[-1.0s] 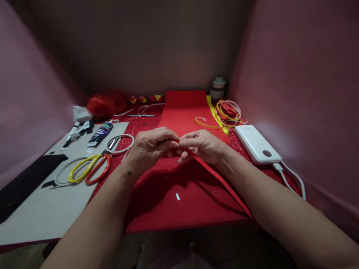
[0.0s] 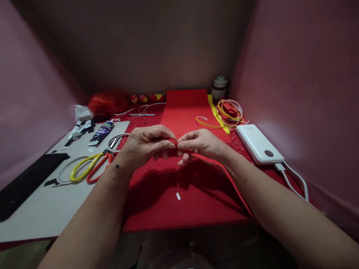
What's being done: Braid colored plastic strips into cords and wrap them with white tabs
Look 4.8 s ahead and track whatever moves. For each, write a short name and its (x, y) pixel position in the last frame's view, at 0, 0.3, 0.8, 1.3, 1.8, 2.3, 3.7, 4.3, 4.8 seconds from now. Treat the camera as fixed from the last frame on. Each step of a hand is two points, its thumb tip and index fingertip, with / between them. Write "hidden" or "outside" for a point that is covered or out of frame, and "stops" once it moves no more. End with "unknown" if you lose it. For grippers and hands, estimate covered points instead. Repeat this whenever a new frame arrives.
red ribbed plastic strip: (206, 159) (207, 164) (206, 160) (208, 153) (209, 154) (205, 156) (207, 151) stops
left hand: (176, 144)/(177, 142) (176, 143)/(176, 141) (179, 147)/(180, 145) (178, 143)/(177, 143) (180, 143)/(182, 141) (180, 145)/(181, 146) (180, 140)/(181, 140) (182, 149)/(182, 150) (181, 141)/(182, 140)

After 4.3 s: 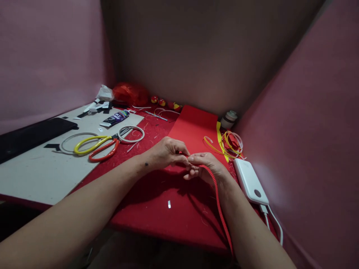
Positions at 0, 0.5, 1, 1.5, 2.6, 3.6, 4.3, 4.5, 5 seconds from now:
red ribbed plastic strip: (211, 173) (211, 173) (209, 174) (209, 175) (201, 179) (204, 185) (205, 186) (204, 186) (201, 185)
left hand: (190, 161)/(188, 162) (193, 154)/(193, 154) (190, 156)/(190, 155) (191, 161)/(190, 162) (191, 155)/(192, 154) (190, 152)/(190, 152) (190, 150)/(190, 149) (189, 150)/(190, 148) (193, 148)/(193, 145)
right hand: (188, 160)/(188, 164) (192, 155)/(185, 159) (191, 157)/(188, 161) (190, 160)/(188, 163) (191, 158)/(188, 158) (190, 155)/(189, 155) (192, 153)/(194, 155) (191, 153)/(192, 155) (194, 152)/(188, 154)

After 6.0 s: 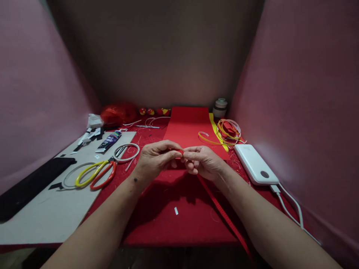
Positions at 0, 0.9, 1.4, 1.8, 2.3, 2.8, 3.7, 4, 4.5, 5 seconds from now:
red ribbed plastic strip: (203, 182) (207, 184) (207, 186) (207, 184) (208, 185) (209, 185) (207, 182) (207, 183) (208, 185) (211, 186)
left hand: (182, 153)/(182, 152) (182, 157)/(184, 157) (182, 159)/(182, 156) (182, 160)/(185, 160) (182, 162)/(184, 161) (183, 161)/(186, 160) (181, 159)/(183, 159) (180, 159)/(181, 160) (181, 158)/(182, 159) (182, 162)/(182, 162)
right hand: (184, 156)/(182, 157) (182, 160)/(182, 160) (184, 161)/(183, 161) (181, 162)/(183, 162) (185, 163)/(184, 162) (183, 162)/(184, 163) (183, 160)/(185, 162) (182, 162)/(184, 164) (182, 161)/(184, 163) (183, 163)/(185, 165)

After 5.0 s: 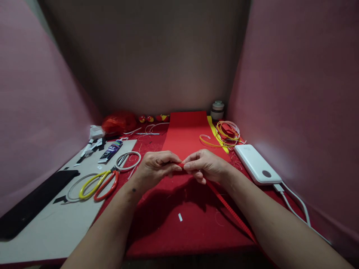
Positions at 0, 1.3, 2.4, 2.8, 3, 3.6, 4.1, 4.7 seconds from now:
red ribbed plastic strip: (213, 190) (205, 187) (206, 186) (208, 185) (207, 185) (208, 184) (211, 179) (210, 175)
right hand: (184, 168)/(186, 170) (183, 170)/(180, 170) (183, 170)/(180, 166) (182, 169)/(180, 165) (184, 169)/(178, 167) (181, 169)/(181, 172) (182, 168)/(183, 169) (183, 167)/(182, 169)

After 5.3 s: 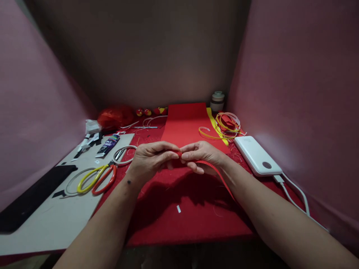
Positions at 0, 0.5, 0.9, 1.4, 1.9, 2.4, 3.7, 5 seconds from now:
left hand: (179, 154)/(180, 151) (178, 156)/(180, 154) (181, 160)/(182, 160) (177, 156)/(180, 156) (180, 160)/(182, 159) (178, 156)/(180, 156) (180, 157)/(182, 156) (182, 159)/(183, 159)
right hand: (181, 159)/(178, 158) (181, 158)/(182, 162) stops

